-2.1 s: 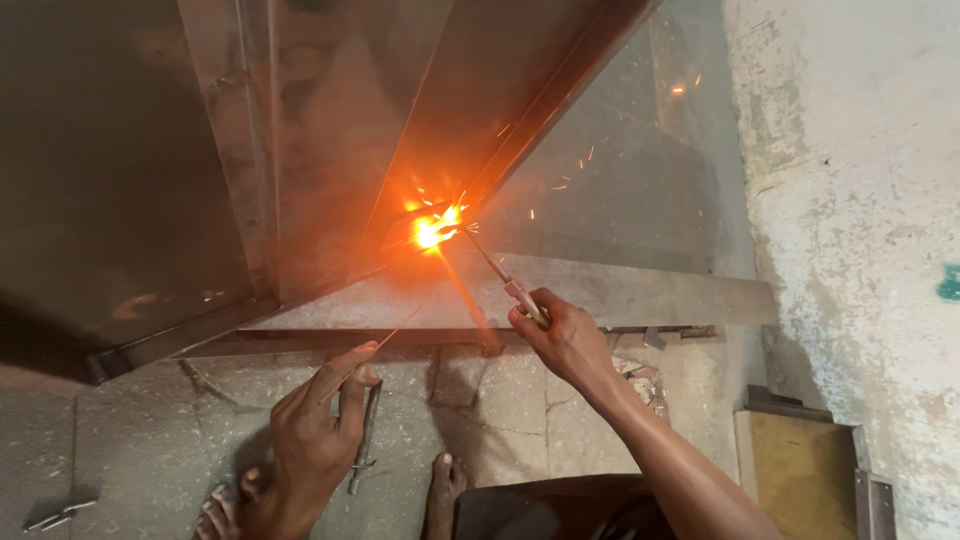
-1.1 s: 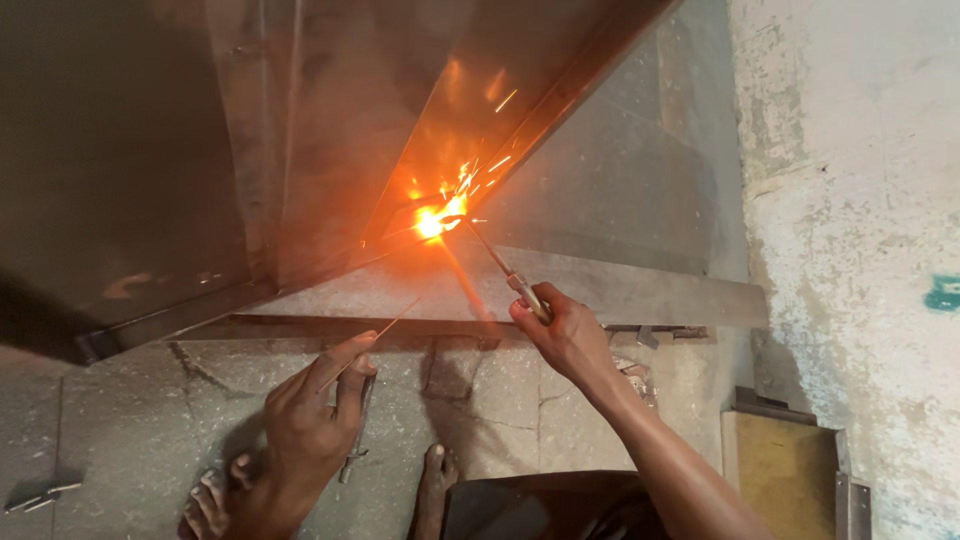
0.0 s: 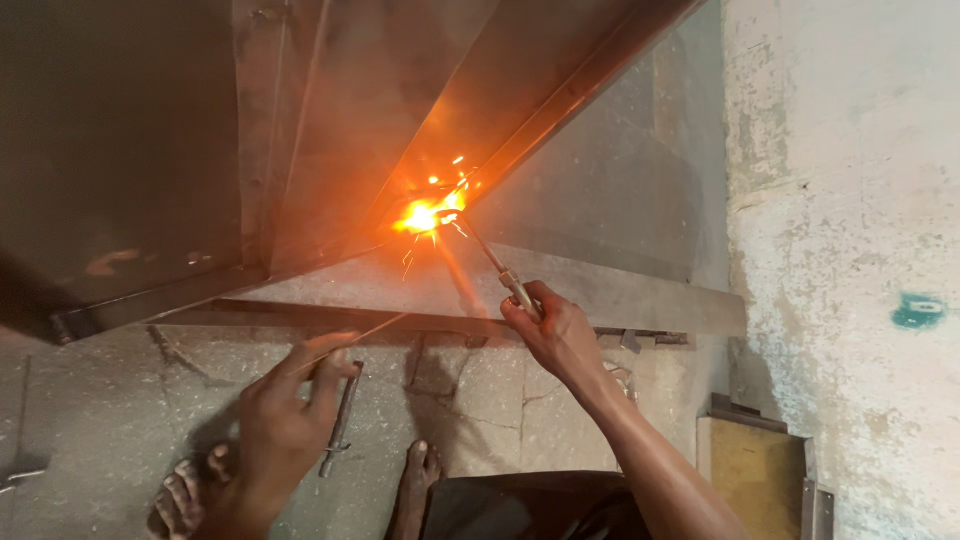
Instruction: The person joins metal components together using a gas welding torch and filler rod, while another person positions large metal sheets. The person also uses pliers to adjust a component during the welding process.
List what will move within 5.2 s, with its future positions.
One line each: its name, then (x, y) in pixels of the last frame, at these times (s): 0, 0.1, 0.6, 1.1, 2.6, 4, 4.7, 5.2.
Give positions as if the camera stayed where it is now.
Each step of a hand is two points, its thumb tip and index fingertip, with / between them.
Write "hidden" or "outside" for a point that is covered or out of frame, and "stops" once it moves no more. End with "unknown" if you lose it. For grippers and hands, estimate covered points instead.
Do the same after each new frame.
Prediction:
gas welding torch: (504, 274) (505, 274) (505, 272) (505, 274) (506, 274) (623, 247) (688, 383) (780, 439)
thin filler rod: (357, 339) (335, 353) (229, 401) (233, 393) hidden hidden hidden hidden
left hand: (341, 360)/(345, 338) (315, 367)/(324, 350) (205, 411)/(215, 402) (203, 416)/(216, 397) (416, 228)/(414, 215) (147, 389)/(143, 373) outside/(58, 496) outside
right hand: (509, 302)/(519, 302) (509, 302)/(520, 299) (507, 299)/(519, 297) (507, 301)/(519, 302) (507, 305)/(521, 303) (614, 281)/(598, 288) (685, 420)/(666, 413) (758, 470)/(735, 456)

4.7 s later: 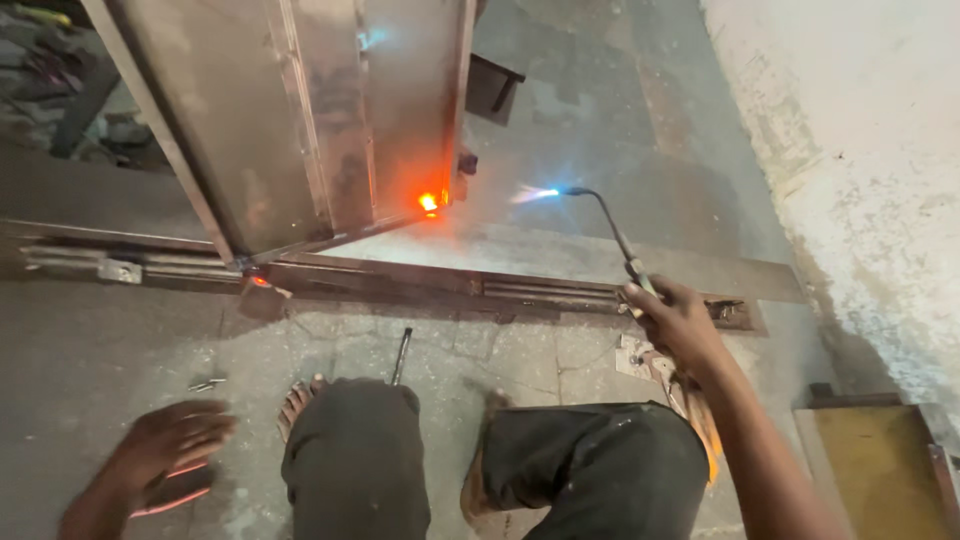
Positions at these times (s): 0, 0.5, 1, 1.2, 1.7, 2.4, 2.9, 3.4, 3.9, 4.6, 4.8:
gas welding torch: (631, 264) (716, 292) (688, 307) (696, 312) (714, 321) (662, 292) (583, 291) (589, 304) (582, 311) (572, 321) (573, 323)
thin filler rod: hidden hidden hidden (322, 403) (503, 233) (448, 242) (491, 219) (433, 339) (437, 329) stops
red-handled pliers: (162, 492) (162, 492) (162, 492) (162, 492) (162, 492) (162, 492) (162, 492) (162, 492) (162, 492) (195, 427) (278, 365)
left hand: (201, 421)/(221, 404) outside unknown
right hand: (631, 289)/(627, 297) (703, 319)/(692, 322) (689, 331)/(684, 331) (694, 341)/(690, 335) (715, 346)/(713, 338) (666, 311)/(665, 316) (594, 307)/(595, 305) (595, 317)/(596, 312) (518, 336)/(517, 330) (578, 335)/(581, 333) (580, 337)/(584, 333)

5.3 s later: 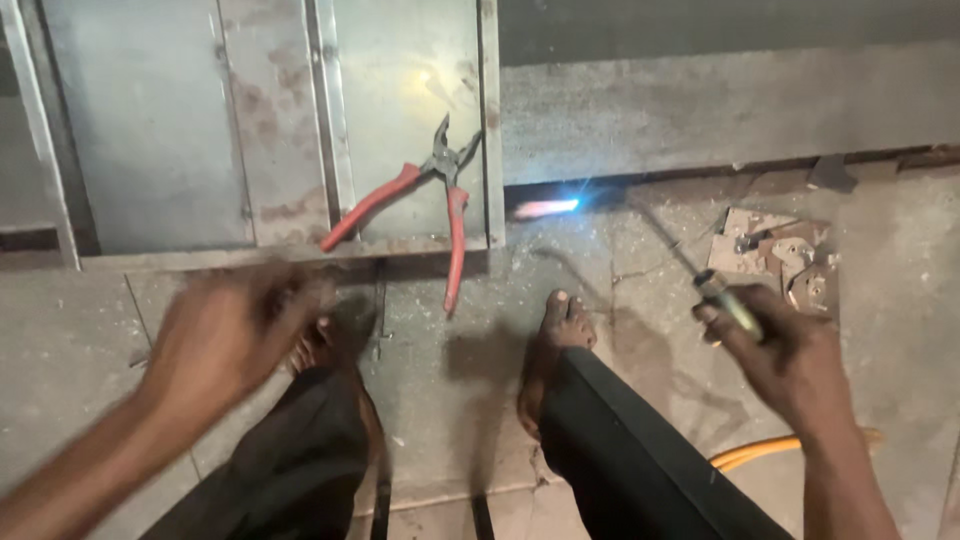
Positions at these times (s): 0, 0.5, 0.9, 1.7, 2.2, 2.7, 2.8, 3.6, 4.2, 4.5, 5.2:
gas welding torch: (702, 278) (764, 284) (753, 287) (682, 316) (615, 317) (610, 292) (609, 290) (612, 284) (607, 284) (606, 285) (604, 292)
red-handled pliers: (427, 195) (409, 221) (453, 312) (453, 253) (434, 247) (472, 235) (481, 231) (483, 222) (453, 219) (414, 204) (431, 193)
left hand: (328, 301)/(314, 297) (391, 261)/(372, 238) (415, 354)/(448, 337) (483, 275)/(455, 263) (458, 250)/(442, 253) (346, 305)/(320, 310) (338, 320)/(314, 328) (341, 321)/(321, 330) (359, 306)/(348, 313) (444, 259)/(429, 259) (462, 219)/(440, 220)
right hand: (704, 324)/(718, 301) (764, 322)/(773, 304) (755, 327)/(765, 309) (700, 353)/(703, 329) (625, 343)/(633, 316) (616, 316)/(624, 299) (613, 313)/(622, 296) (613, 307)/(621, 292) stops

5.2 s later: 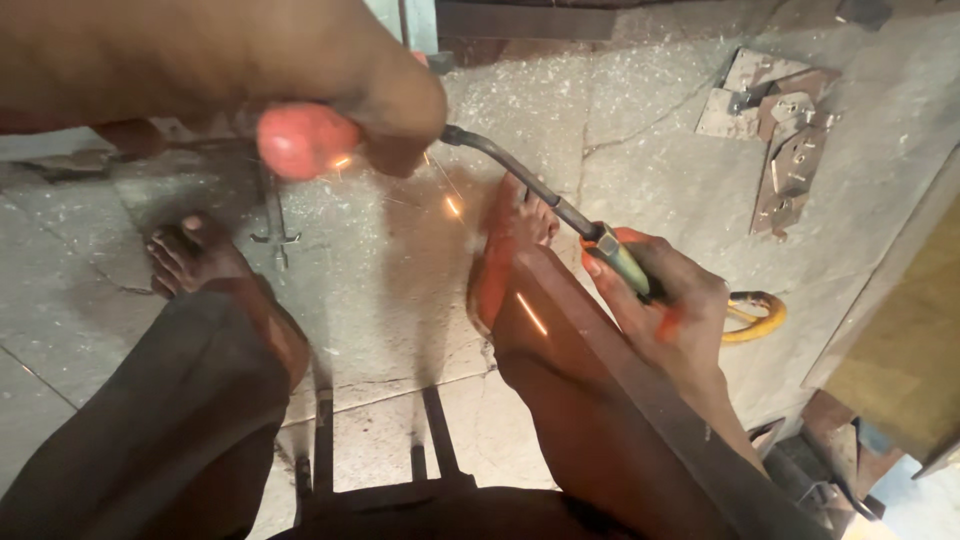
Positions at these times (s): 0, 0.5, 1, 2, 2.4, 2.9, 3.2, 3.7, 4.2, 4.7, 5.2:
gas welding torch: (593, 235) (691, 202) (723, 197) (706, 208) (654, 211) (608, 212) (606, 212) (605, 215) stops
thin filler rod: (393, 197) (393, 197) (393, 197) (392, 227) (241, 217) (281, 261) (285, 258) (275, 262) (271, 268) stops
red-handled pliers: (307, 138) (283, 132) (173, 137) (85, 372) stops
left hand: (387, 151)/(343, 148) (337, 158)/(303, 134) (296, 166)/(261, 132) (363, 213)/(367, 215) (172, 287)/(166, 264) (307, 284)/(290, 252) (307, 284)/(292, 252) (304, 280)/(285, 253) (300, 278)/(282, 248) (289, 280)/(280, 242) (292, 277)/(281, 241)
right hand: (598, 265)/(611, 234) (678, 244)/(698, 218) (699, 246)/(714, 220) (672, 280)/(685, 265) (642, 270)/(652, 232) (598, 266)/(615, 239) (598, 265)/(614, 238) (601, 269)/(616, 243) (594, 268)/(614, 238) stops

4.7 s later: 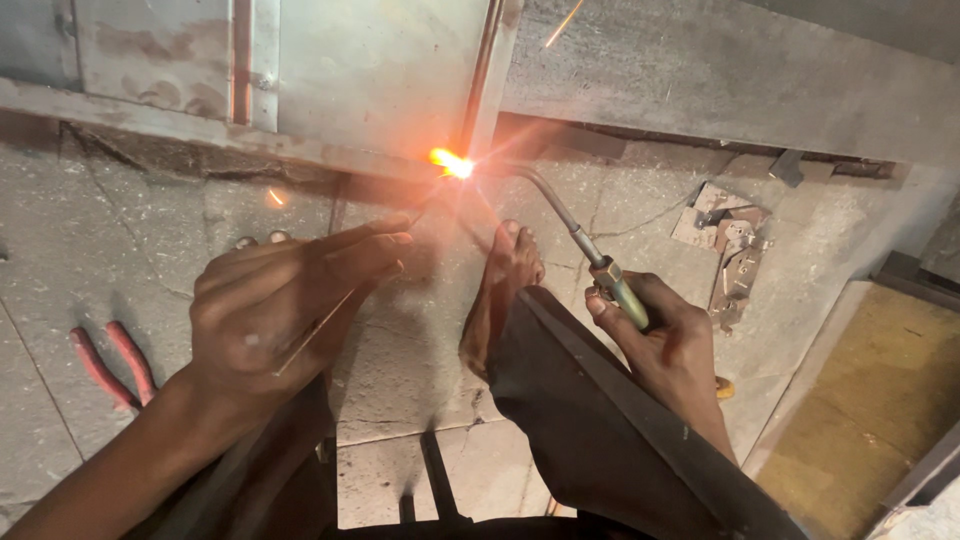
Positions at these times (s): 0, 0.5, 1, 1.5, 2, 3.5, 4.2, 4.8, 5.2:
thin filler rod: (369, 270) (371, 268) (368, 267) (370, 265) (371, 265) (378, 256) stops

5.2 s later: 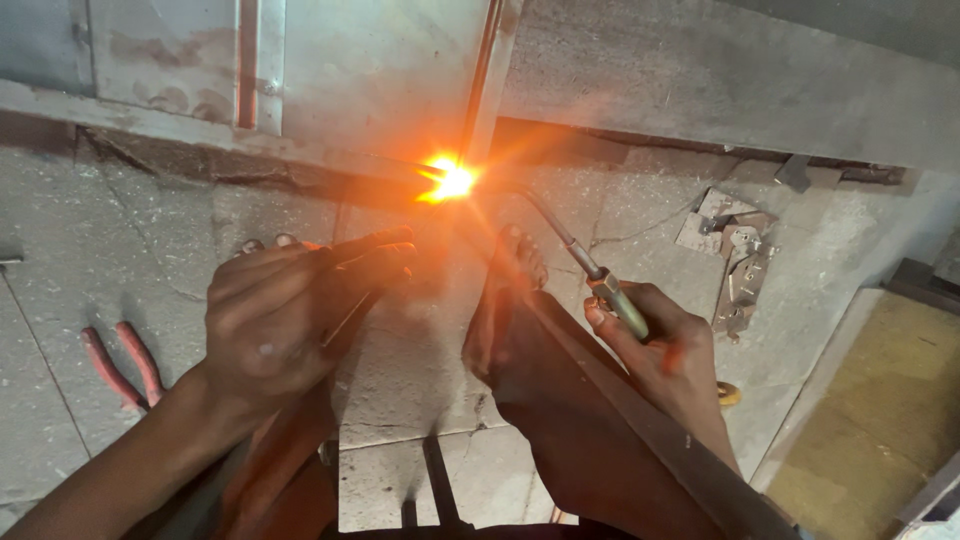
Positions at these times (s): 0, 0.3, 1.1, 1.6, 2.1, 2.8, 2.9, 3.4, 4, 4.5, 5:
gas welding torch: (595, 274) (594, 273) (591, 276) (590, 276) (614, 235) (585, 273) (581, 271) stops
thin filler rod: (390, 266) (388, 265) (390, 265) (391, 265) (408, 261) (429, 258) (427, 257) (419, 278) stops
left hand: (379, 291)/(386, 258) (376, 291)/(385, 257) (376, 286)/(385, 258) (374, 291)/(384, 255) (380, 292)/(403, 264) (406, 281)/(412, 280) (407, 281)/(418, 281) (406, 284)/(422, 276) (413, 287)/(428, 279) (381, 268)/(425, 270) (388, 284)/(426, 279)
right hand: (595, 314)/(605, 292) (595, 314)/(608, 291) (590, 316)/(601, 290) (590, 316)/(597, 291) (593, 279)/(602, 257) (578, 296)/(589, 279) (575, 295)/(585, 278) (570, 290)/(580, 272) (565, 290)/(576, 267) (575, 292)/(584, 278) (573, 288)/(581, 275)

